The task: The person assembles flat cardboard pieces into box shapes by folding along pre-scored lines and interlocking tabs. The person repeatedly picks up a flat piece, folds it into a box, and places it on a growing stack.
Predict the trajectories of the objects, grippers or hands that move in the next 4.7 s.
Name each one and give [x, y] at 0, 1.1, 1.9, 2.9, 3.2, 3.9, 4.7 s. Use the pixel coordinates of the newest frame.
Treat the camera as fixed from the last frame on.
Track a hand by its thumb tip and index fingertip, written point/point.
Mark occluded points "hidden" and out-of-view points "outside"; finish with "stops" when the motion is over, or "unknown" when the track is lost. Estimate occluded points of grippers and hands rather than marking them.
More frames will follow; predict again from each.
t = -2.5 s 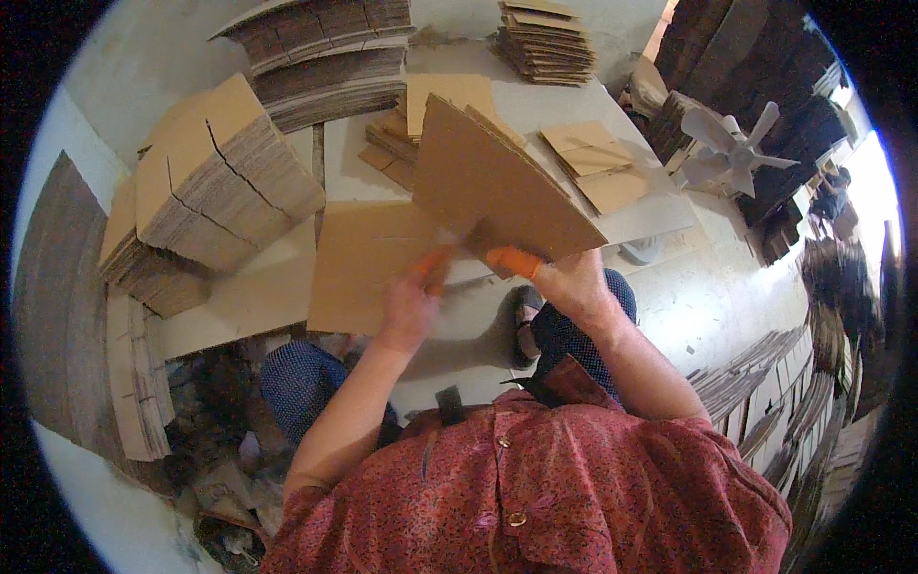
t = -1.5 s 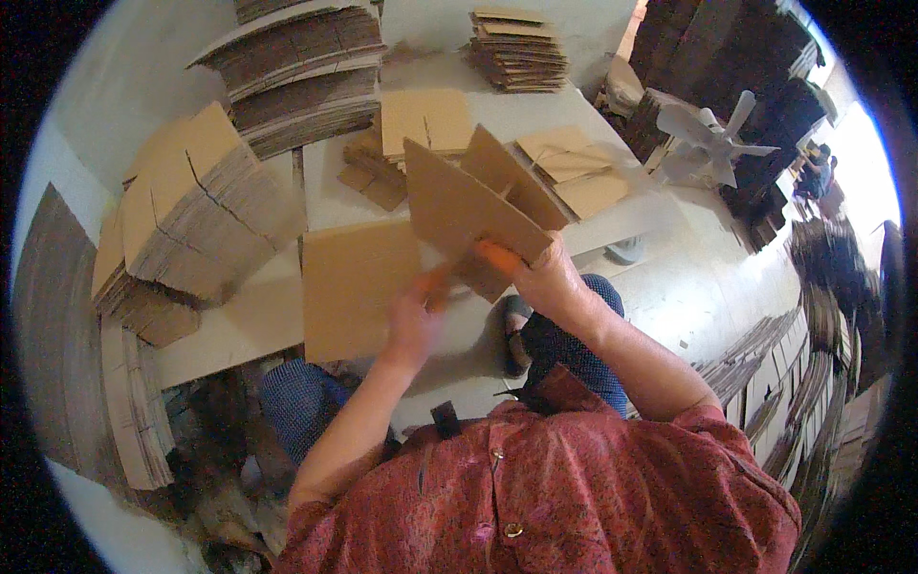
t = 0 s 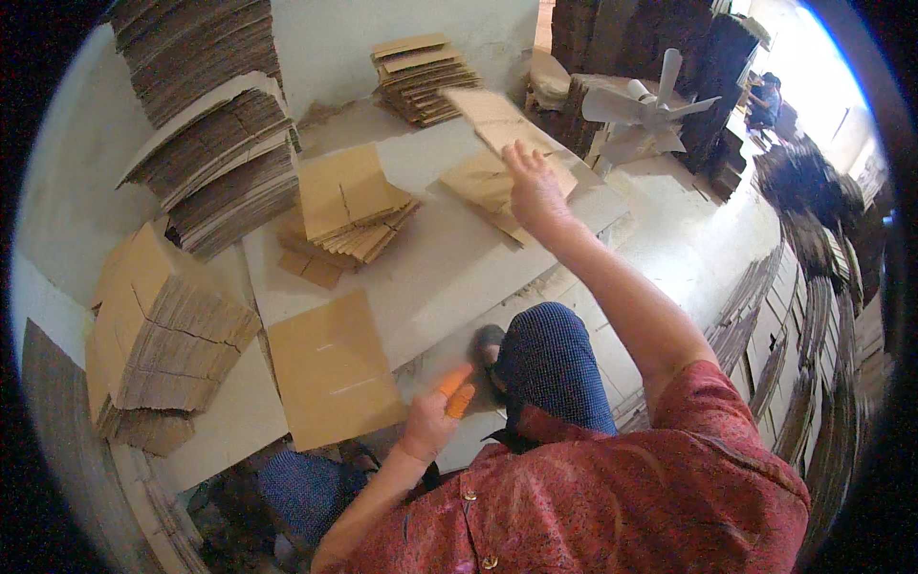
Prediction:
interlocked cardboard divider: [495, 123] [517, 186] stops
two-slot cardboard sheet: [333, 369] [333, 369] [333, 369] [320, 364] [312, 366] [337, 349] [335, 360]
single-slot cardboard sheet: [343, 188] [354, 189] [328, 174] [384, 250] [395, 273] [362, 203] [360, 213]
left hand: [471, 390]/[467, 368] [350, 231]/[338, 221] [307, 210]/[311, 210] [366, 419]/[346, 380] [335, 425]/[329, 392] [331, 412]/[318, 395] [328, 421]/[314, 401]
right hand: [524, 190]/[510, 150] [401, 285]/[406, 280] [399, 261]/[396, 255] [437, 289]/[433, 279] [437, 287]/[435, 291] [403, 306]/[404, 299] [407, 305]/[415, 309]

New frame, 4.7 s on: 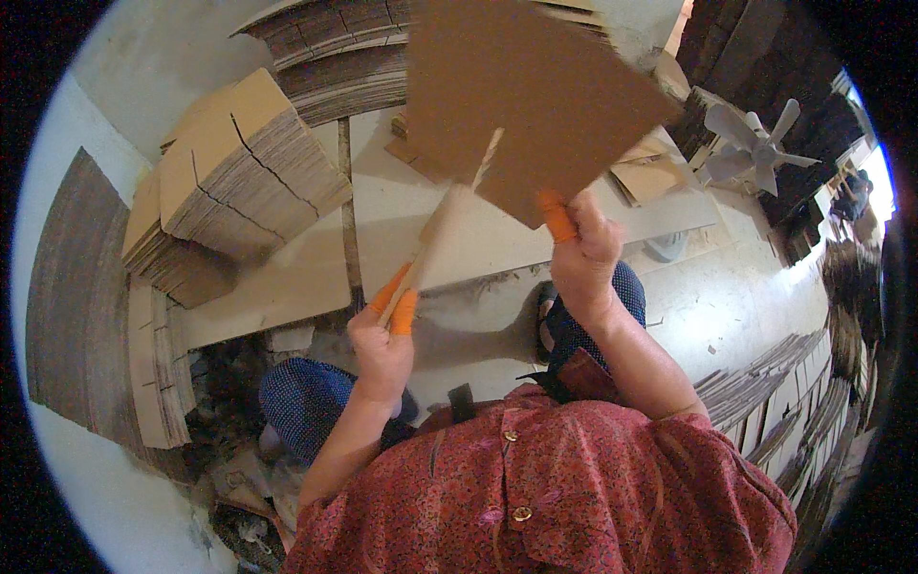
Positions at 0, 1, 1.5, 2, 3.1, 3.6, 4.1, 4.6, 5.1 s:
two-slot cardboard sheet: [427, 247] [401, 239] [401, 245] [390, 246] [380, 205] [394, 198] [386, 206] [398, 235] [396, 251]
single-slot cardboard sheet: [528, 108] [440, 169] [446, 172] [437, 175] [407, 169] [433, 165] [426, 172] [437, 167] [447, 162]
single-slot cardboard sheet: [469, 103] [469, 103] [469, 103] [469, 103] [469, 103] [474, 103] [550, 80] [455, 99] [411, 180]
left hand: [414, 295]/[407, 270] [397, 279]/[392, 269] [401, 283]/[392, 272] [396, 280]/[391, 271] [375, 281]/[371, 272] [388, 274]/[383, 268] [384, 272]/[381, 259] [401, 266]/[396, 253] [408, 267]/[401, 253]
right hand: [549, 201]/[555, 208] [487, 224]/[492, 220] [486, 184]/[489, 176] [487, 182]/[495, 179] [510, 122]/[524, 124] [495, 123]/[501, 128] [574, 119]/[562, 116] [491, 194]/[487, 197] [475, 229]/[471, 223]

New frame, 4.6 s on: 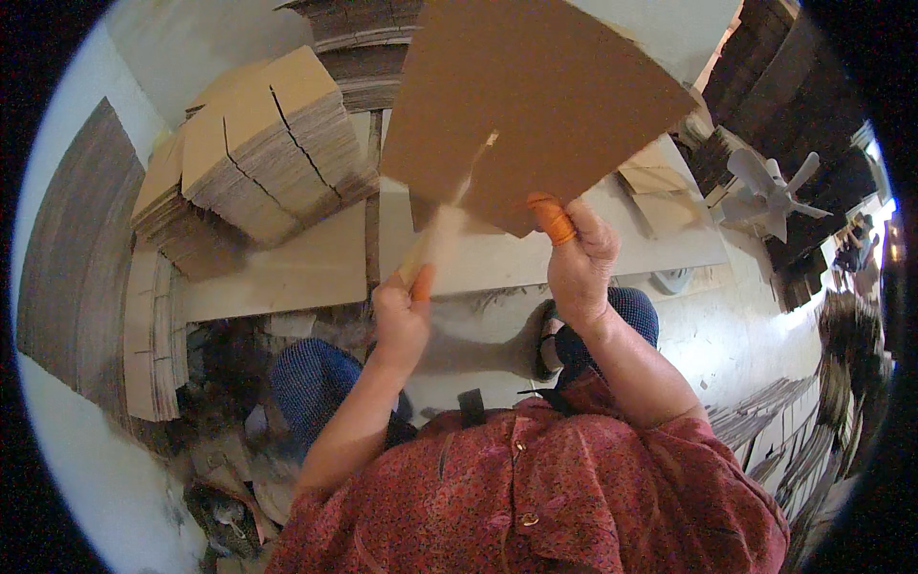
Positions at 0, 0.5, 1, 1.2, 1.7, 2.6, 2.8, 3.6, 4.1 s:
two-slot cardboard sheet: [438, 237] [433, 252] [452, 218] [459, 207] [462, 200] [666, 155] [655, 185] stops
single-slot cardboard sheet: [475, 174] [487, 170] [499, 167] [495, 171] [487, 166] hidden hidden hidden hidden
single-slot cardboard sheet: [524, 112] [455, 183] [463, 223] [466, 235] [471, 233] hidden hidden hidden hidden
left hand: [427, 267]/[423, 254] [434, 270]/[427, 255] [443, 265]/[436, 250] [443, 271]/[434, 252] [462, 275]/[434, 226] [526, 330]/[527, 302] [524, 324]/[522, 301] [538, 159]/[535, 126] [521, 146]/[517, 146]
right hand: [534, 210]/[530, 212] [507, 240]/[503, 234] [497, 273]/[495, 270] [503, 271]/[516, 234] [527, 156]/[552, 112] [664, 193]/[660, 165] [632, 217]/[635, 201] [582, 210]/[582, 209] [579, 215]/[576, 221]

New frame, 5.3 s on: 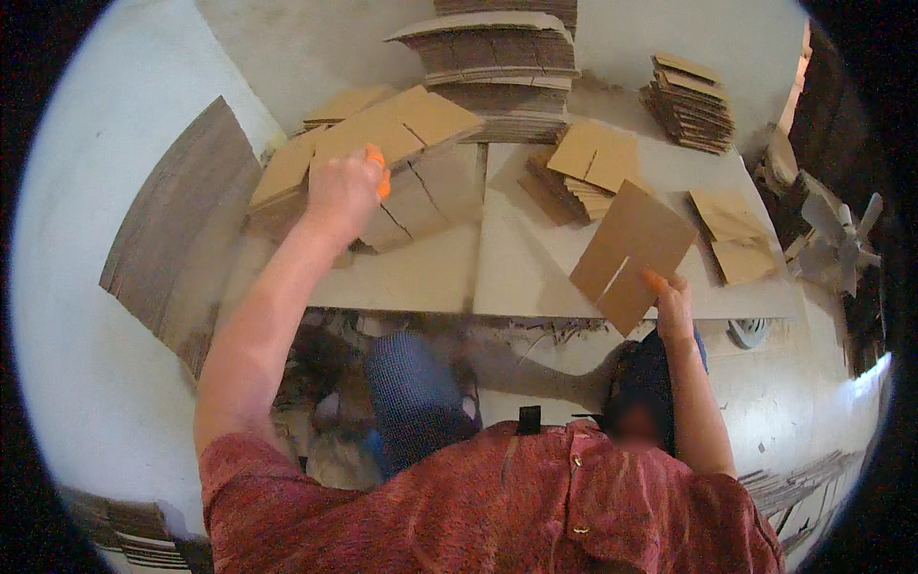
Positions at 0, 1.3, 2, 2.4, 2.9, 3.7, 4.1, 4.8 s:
single-slot cardboard sheet: [631, 255] [659, 246] [633, 230] [625, 240] [599, 260] [603, 268] [610, 274] [620, 271]
two-slot cardboard sheet: [394, 132] [486, 250] [560, 317] [569, 316] [570, 302] [571, 276] [576, 276] [592, 271]
two-slot cardboard sheet: hidden [520, 236] [507, 265] stops
two-slot cardboard sheet: hidden [453, 305] hidden hidden [427, 269] stops
single-slot cardboard sheet: [594, 154] [594, 154] [594, 154] [594, 154] [594, 154] [599, 155] [642, 136] [629, 114]
left hand: [382, 178]/[370, 158] [492, 245]/[485, 255] [589, 278]/[581, 279] [598, 272]/[590, 272] [573, 354]/[565, 312] [538, 332]/[540, 321] [548, 325]/[549, 309] [558, 326]/[558, 311]
right hand: [649, 275]/[643, 269] [664, 302]/[659, 291] [646, 283]/[645, 286] [639, 289]/[647, 302] [620, 295]/[630, 307] [609, 167]/[639, 172] [668, 145]/[665, 149] [663, 124]/[665, 130]

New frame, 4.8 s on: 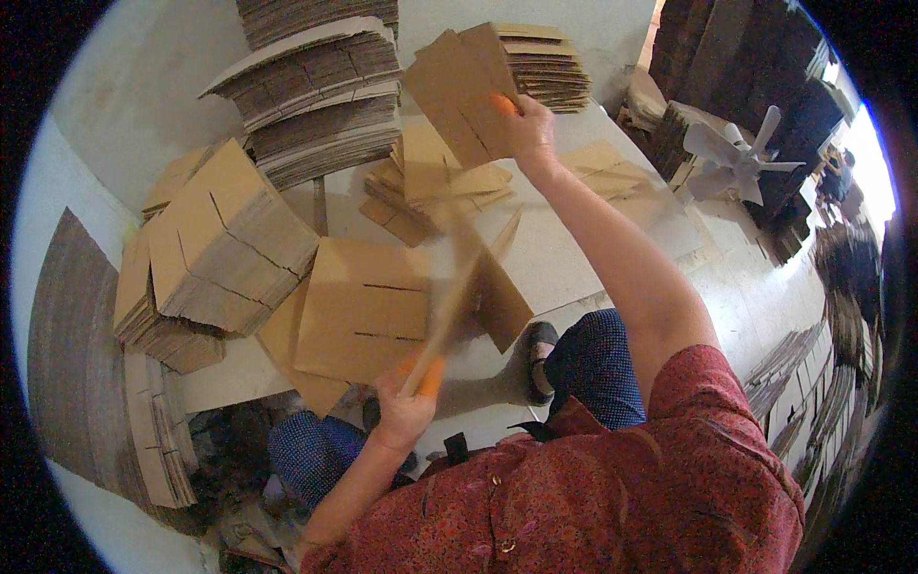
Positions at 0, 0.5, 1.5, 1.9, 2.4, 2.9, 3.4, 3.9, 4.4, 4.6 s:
single-slot cardboard sheet: [491, 280] [492, 259] [524, 239] hidden hidden hidden hidden hidden hidden hidden
two-slot cardboard sheet: [453, 301] [444, 292] [484, 281] [519, 299] [587, 227] [604, 182] [612, 184] stops
single-slot cardboard sheet: [462, 100] [604, 69] [499, 328] hidden hidden hidden hidden hidden hidden hidden
single-slot cardboard sheet: [488, 57] [510, 129] stops
single-slot cardboard sheet: hidden [446, 159] [446, 159] [446, 159] [446, 159] [446, 159] [438, 152] [496, 215] [522, 249] [528, 237]
left hand: [440, 364]/[434, 349] [444, 336]/[437, 320] [476, 335]/[455, 304] [549, 374]/[519, 297] [567, 379]/[554, 310] [440, 220]/[406, 197] [396, 171]/[392, 173] [422, 221]/[421, 219] [434, 347]/[412, 310] [406, 337]/[398, 319]
right hand: [505, 100]/[509, 105] [633, 92]/[637, 74] [541, 322]/[544, 296] [535, 294]/[524, 266] [625, 282]/[616, 248] [597, 218]/[599, 201] [534, 237]/[537, 228] [565, 232]/[549, 222] [549, 275]/[544, 272] [560, 291]/[554, 282]

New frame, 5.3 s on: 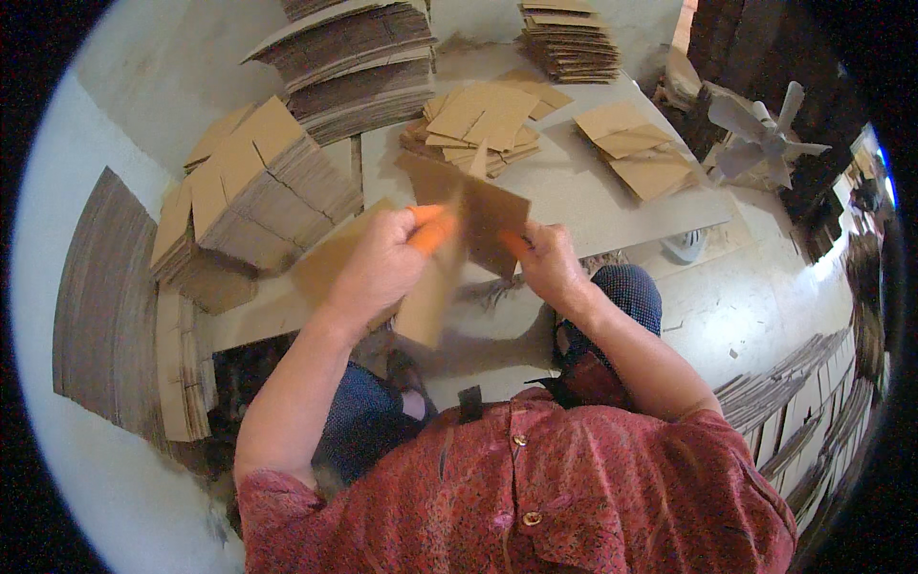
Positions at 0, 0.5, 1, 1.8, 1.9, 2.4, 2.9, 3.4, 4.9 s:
two-slot cardboard sheet: [442, 265] [429, 224] [427, 216] [429, 239] [428, 239] [434, 245] [428, 250] [446, 247] [596, 90]
single-slot cardboard sheet: [480, 212] [451, 208] [456, 192] [471, 233] [471, 233] [470, 244] hidden hidden hidden
single-slot cardboard sheet: [483, 115] [483, 115] [483, 119] [457, 98] [457, 95] [440, 141] [442, 177] [451, 176] hidden
left hand: [447, 221]/[454, 215] [447, 291]/[434, 272] [432, 288]/[421, 272] [435, 280]/[430, 271] [435, 278]/[430, 267] [442, 279]/[436, 259] [442, 276]/[435, 253] [452, 274]/[449, 252] [509, 314]/[509, 266]
right hand: [509, 238]/[510, 232] [470, 217]/[479, 213] [507, 106]/[523, 116] [518, 132]/[518, 96] [525, 126]/[521, 96] [500, 163]/[486, 143] [493, 202]/[486, 187] [501, 201]/[497, 182] [638, 181]/[629, 140]

